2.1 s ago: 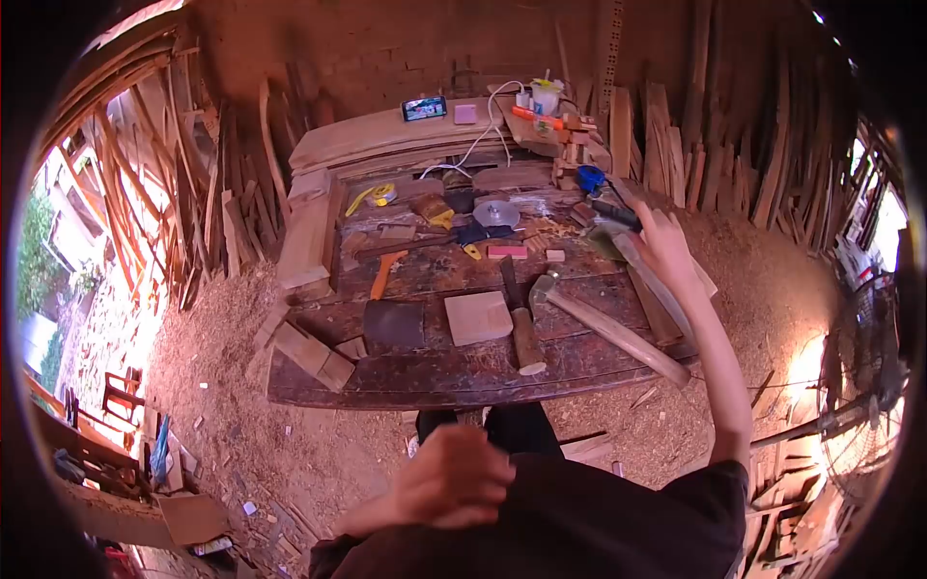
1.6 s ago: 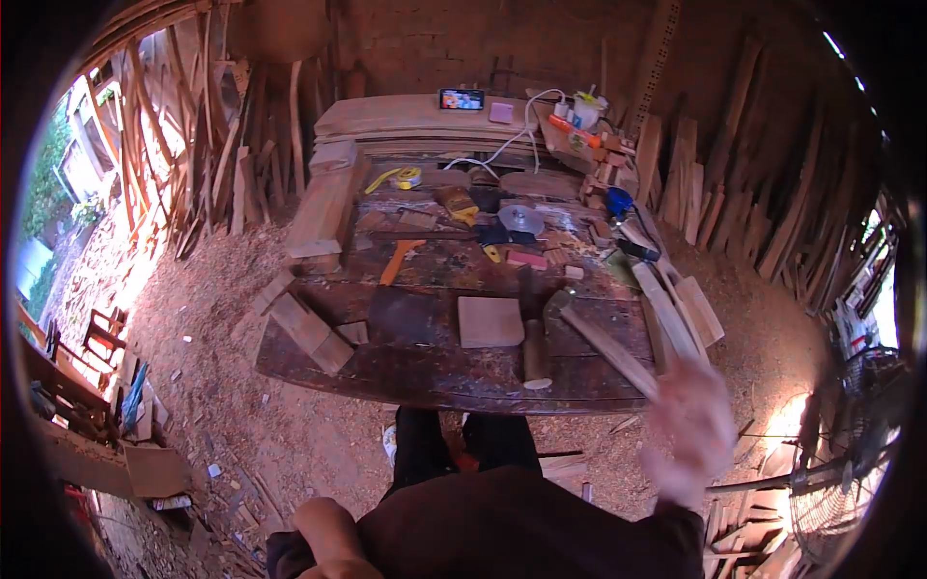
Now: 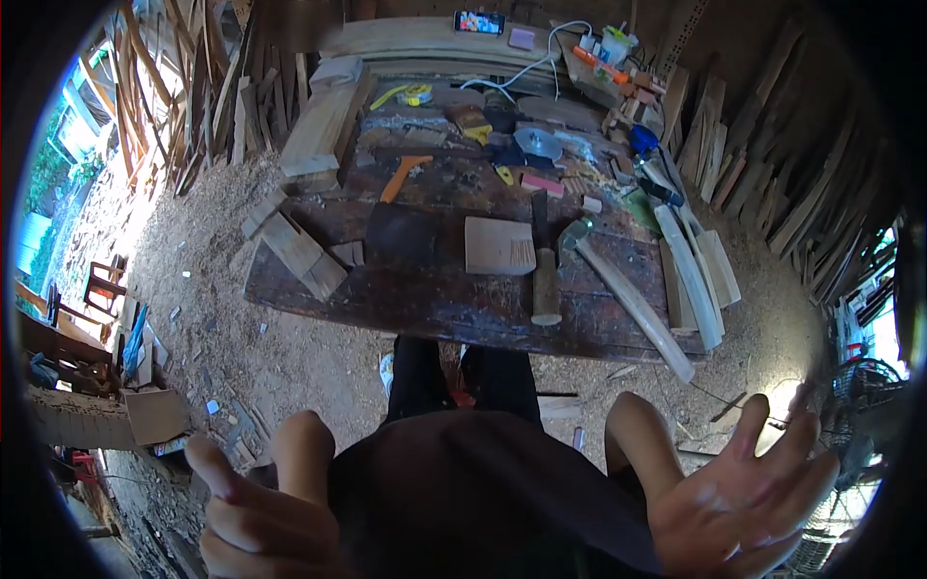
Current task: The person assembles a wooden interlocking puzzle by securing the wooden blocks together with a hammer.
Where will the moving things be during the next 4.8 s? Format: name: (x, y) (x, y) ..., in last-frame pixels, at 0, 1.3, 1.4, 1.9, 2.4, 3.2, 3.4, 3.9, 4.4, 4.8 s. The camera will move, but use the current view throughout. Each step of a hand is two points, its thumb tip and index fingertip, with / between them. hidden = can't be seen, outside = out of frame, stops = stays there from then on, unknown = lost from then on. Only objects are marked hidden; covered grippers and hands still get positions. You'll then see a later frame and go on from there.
right hand: (729, 416)/(778, 415) (744, 496)/(806, 501) (706, 434)/(814, 451) (787, 424)/(813, 496) (755, 578)/(743, 573) unknown

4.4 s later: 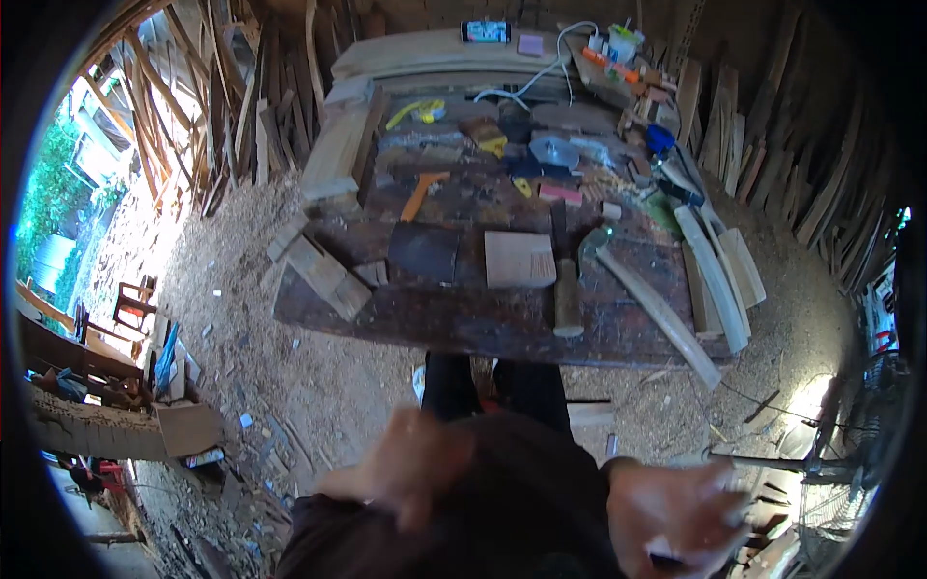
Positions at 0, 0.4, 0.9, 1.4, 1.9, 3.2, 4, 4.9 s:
left hand: (403, 507)/(395, 483) (453, 443)/(449, 420) (454, 420)/(448, 403) (285, 305)/(299, 289) (286, 302)/(296, 295) (475, 399)/(490, 405) (446, 421)/(453, 425) (415, 432)/(424, 422)
right hand: outside (490, 430)/(480, 413) (527, 431)/(517, 408) (678, 372)/(676, 353) (671, 354)/(670, 338) (676, 357)/(664, 335) (671, 360)/(658, 341) (686, 373)/(650, 355)

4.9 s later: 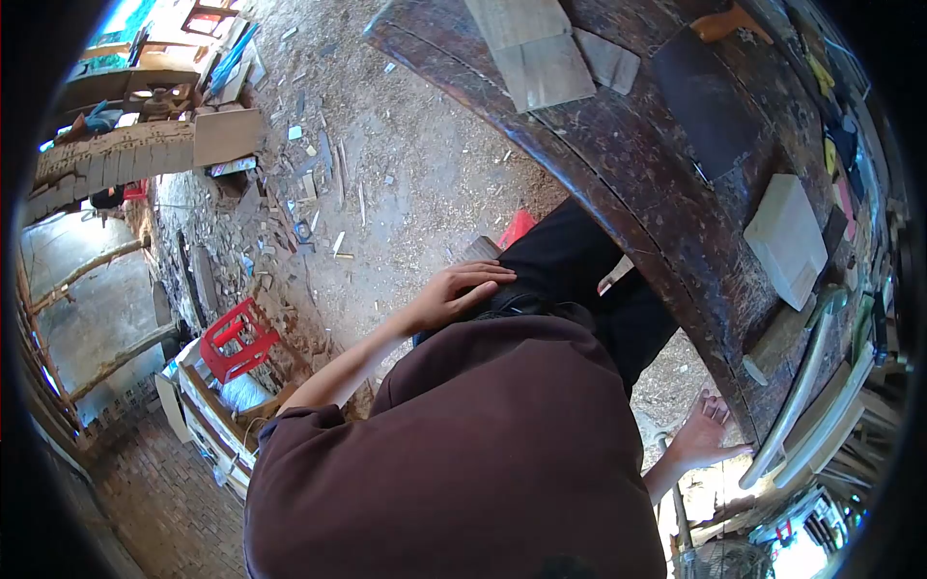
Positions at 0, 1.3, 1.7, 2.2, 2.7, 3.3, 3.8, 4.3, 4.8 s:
square wooden puzzle block: (786, 239) (799, 202) (793, 223) (785, 291) (790, 273) (789, 222) (805, 223) (791, 243) (814, 133)
chisel with thick wooden handle: (789, 326) (794, 316) (811, 410) (836, 473) (848, 460) (841, 439) (843, 450) (833, 442) (791, 502)
left hand: (495, 289)/(512, 278) (782, 226)/(855, 213) (796, 266)/(834, 191) (809, 301)/(841, 272) (773, 321)/(828, 315) (763, 290)/(829, 198) (770, 295)/(838, 219) (768, 282)/(841, 217) unknown
right hand: (744, 450)/(742, 398) (759, 361)/(804, 334) (791, 457)/(826, 439) (830, 497)/(858, 478) (865, 458)/(848, 467) (864, 437)/(854, 460) unknown

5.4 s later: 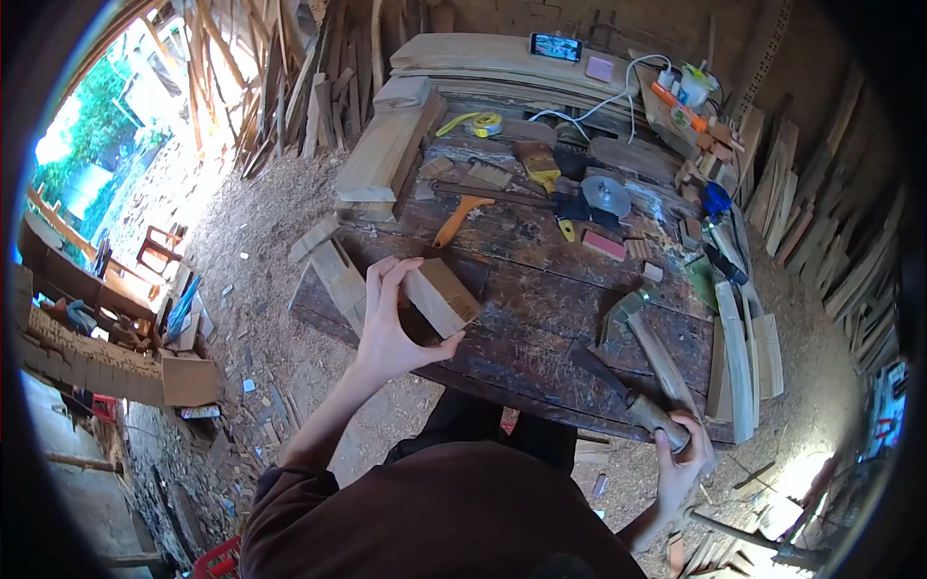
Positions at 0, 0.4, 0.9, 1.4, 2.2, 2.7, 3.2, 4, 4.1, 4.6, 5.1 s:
square wooden puzzle block: (442, 297) (535, 315) (540, 330) (540, 330) (546, 332) (547, 331) (543, 328) (547, 330) (547, 327) (556, 344) (556, 345)
chisel with thick wooden handle: (643, 410) (620, 382) (622, 369) (622, 368) (633, 376) stops
orange-handled paintbrush: (468, 206) (468, 206) (468, 206) (461, 192) (523, 297) (497, 284) (490, 285) (484, 296) (430, 283) (528, 326) (531, 327)
left hand: (457, 336)/(425, 260) (537, 353)/(519, 279) (523, 323)/(485, 271) (442, 205)/(429, 193) (487, 262)/(496, 254) (495, 251)/(477, 243) (491, 258)/(473, 255) (484, 273)/(465, 269) (425, 256)/(408, 259) (528, 303)/(509, 294) (530, 302)/(512, 291)
right hand: (655, 435)/(673, 421) (630, 407)/(650, 395) (628, 391)/(646, 382) (633, 403)/(641, 390) (539, 365)/(606, 304) (541, 364)/(602, 308) (540, 365)/(604, 307) (543, 368)/(603, 310) (542, 369)/(601, 312) stops

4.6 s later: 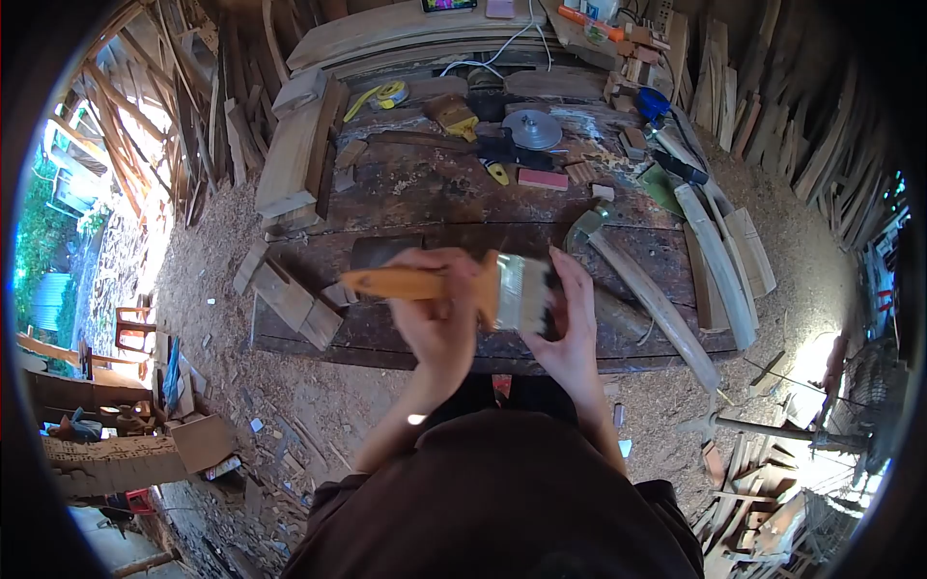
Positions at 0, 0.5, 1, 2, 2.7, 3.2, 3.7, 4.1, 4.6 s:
square wooden puzzle block: (514, 297) (515, 297) (500, 304) (492, 301) (486, 299) (517, 295) (511, 296) (472, 295) (502, 293)
orange-handled paintbrush: (471, 289) (477, 287) (393, 283) (359, 286) (362, 305) (451, 285) (451, 280) (284, 353) (375, 300)
left hand: (460, 266)/(437, 262) (462, 264)/(438, 258) (363, 259)/(344, 257) (335, 271)/(314, 267) (347, 291)/(327, 285) (445, 265)/(425, 259) (451, 265)/(438, 260) (263, 342)/(243, 341) (344, 267)/(315, 249)
right hand: (517, 322)/(548, 256) (511, 324)/(548, 255) (533, 319)/(526, 302) (535, 320)/(543, 262) (521, 312)/(547, 255) (520, 321)/(561, 256) (517, 324)/(539, 268) (473, 321)/(486, 255) (490, 319)/(514, 279)

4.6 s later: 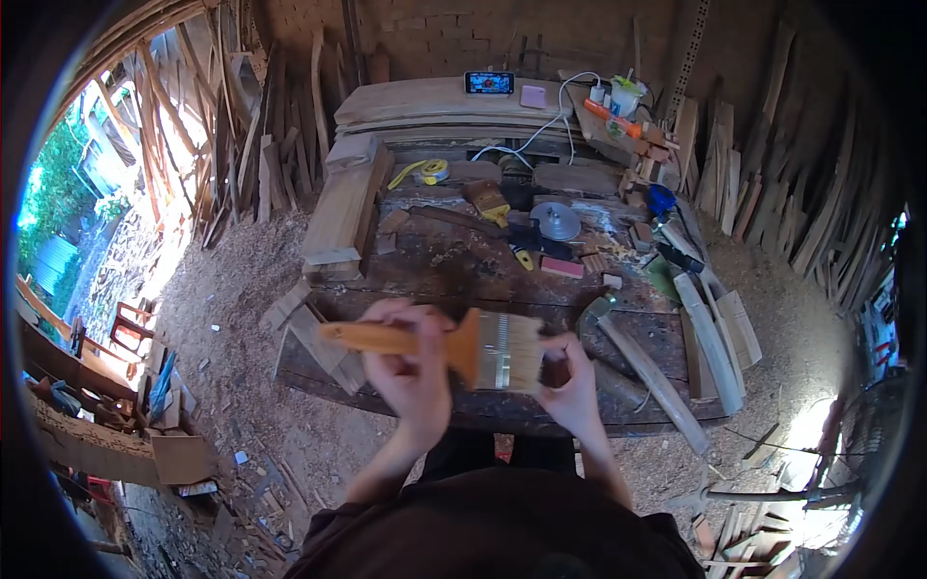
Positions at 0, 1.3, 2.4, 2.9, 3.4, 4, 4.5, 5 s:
square wooden puzzle block: (524, 362) (543, 378) (530, 369) (527, 367) (537, 370) (518, 360) (533, 361) (539, 354)
orange-handled paintbrush: (456, 347) (511, 354) (431, 344) (420, 341) (479, 352) (453, 347) (453, 329) (457, 328)
left hand: (416, 321)/(392, 302) (478, 327)/(451, 309) (412, 321)/(391, 304) (405, 319)/(380, 300) (466, 330)/(445, 307) (427, 315)/(411, 293) (440, 303)/(426, 280) (433, 299)/(418, 278)
right hand: (513, 382)/(536, 350) (528, 392)/(547, 356) (534, 394)/(551, 358) (527, 393)/(543, 357) (532, 396)/(549, 360) (514, 389)/(533, 343) (533, 384)/(555, 342) (540, 377)/(559, 340)

